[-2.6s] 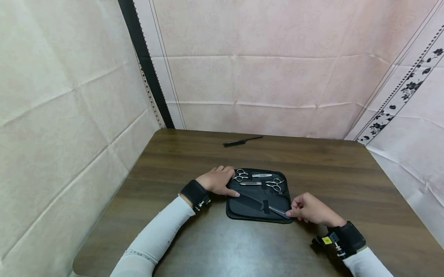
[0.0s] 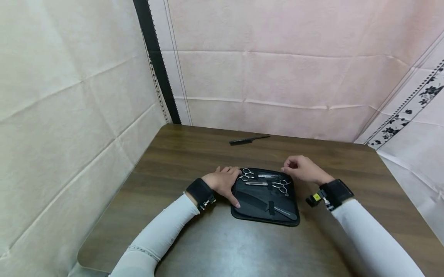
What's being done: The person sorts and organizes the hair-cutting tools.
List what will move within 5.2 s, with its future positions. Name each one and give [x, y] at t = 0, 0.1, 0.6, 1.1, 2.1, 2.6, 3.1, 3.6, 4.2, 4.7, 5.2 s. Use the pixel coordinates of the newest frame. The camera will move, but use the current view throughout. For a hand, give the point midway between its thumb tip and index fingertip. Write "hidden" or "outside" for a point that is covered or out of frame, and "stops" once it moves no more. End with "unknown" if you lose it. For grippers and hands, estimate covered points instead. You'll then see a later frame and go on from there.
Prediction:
black rat-tail comb: [249, 141] [249, 141] [249, 141] [249, 140] [250, 142] [251, 146] [256, 152] [261, 158] [271, 171] [292, 189] [304, 194]
right hand: [282, 171] [277, 165] [265, 147] [259, 139] [260, 145] [266, 149] [270, 154] [279, 162] [289, 181] [313, 193] [324, 196]

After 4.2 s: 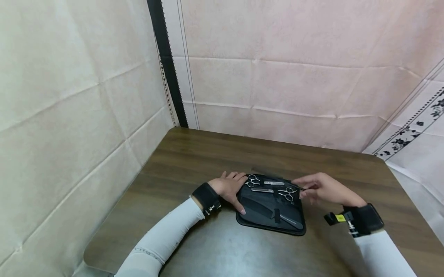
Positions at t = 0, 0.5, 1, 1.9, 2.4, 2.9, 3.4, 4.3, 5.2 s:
black rat-tail comb: [278, 178] [299, 197] [311, 202] [314, 205] [312, 206] [312, 208] [308, 208] stops
right hand: [296, 188] [321, 202] [332, 206] [325, 203] [323, 203] [323, 203] [318, 204] stops

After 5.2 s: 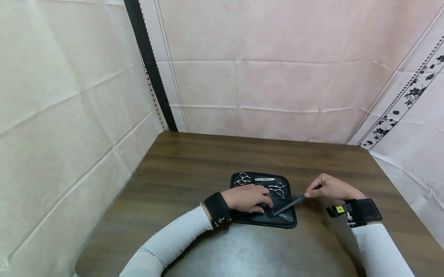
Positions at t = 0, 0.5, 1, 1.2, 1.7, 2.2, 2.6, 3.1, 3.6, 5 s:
black rat-tail comb: [297, 200] [298, 201] [298, 202] [298, 202] [300, 202] [296, 202] [296, 202] [297, 204] [297, 209] [288, 211]
right hand: [305, 196] [306, 197] [306, 198] [307, 198] [309, 198] [306, 198] [305, 199] [308, 203] [308, 210] [297, 213]

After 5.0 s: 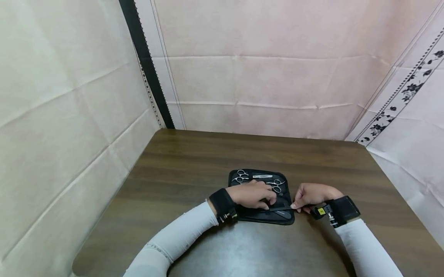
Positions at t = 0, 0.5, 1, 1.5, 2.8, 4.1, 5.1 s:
black rat-tail comb: [286, 208] [282, 208] [281, 196] [280, 189] [279, 189] [277, 190] [274, 191]
black open tool case with scissors: [261, 197] [261, 196] [260, 186] [260, 179] stops
left hand: [268, 208] [244, 198] [243, 188] [241, 180] unknown
right hand: [294, 210] [295, 208] [293, 197] [291, 189] [302, 189] [299, 191] [295, 189]

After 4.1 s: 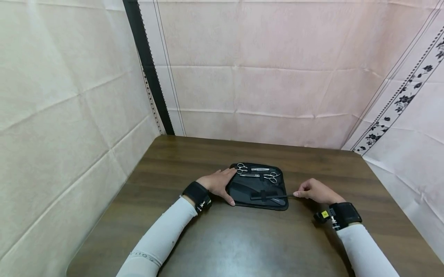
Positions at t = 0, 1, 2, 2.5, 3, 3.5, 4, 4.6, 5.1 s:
black rat-tail comb: [275, 196] [272, 197] [270, 197] [269, 197] [267, 196] [266, 196] stops
right hand: [296, 197] [293, 196] [290, 195] [289, 195] [287, 195] [287, 195] [286, 195] stops

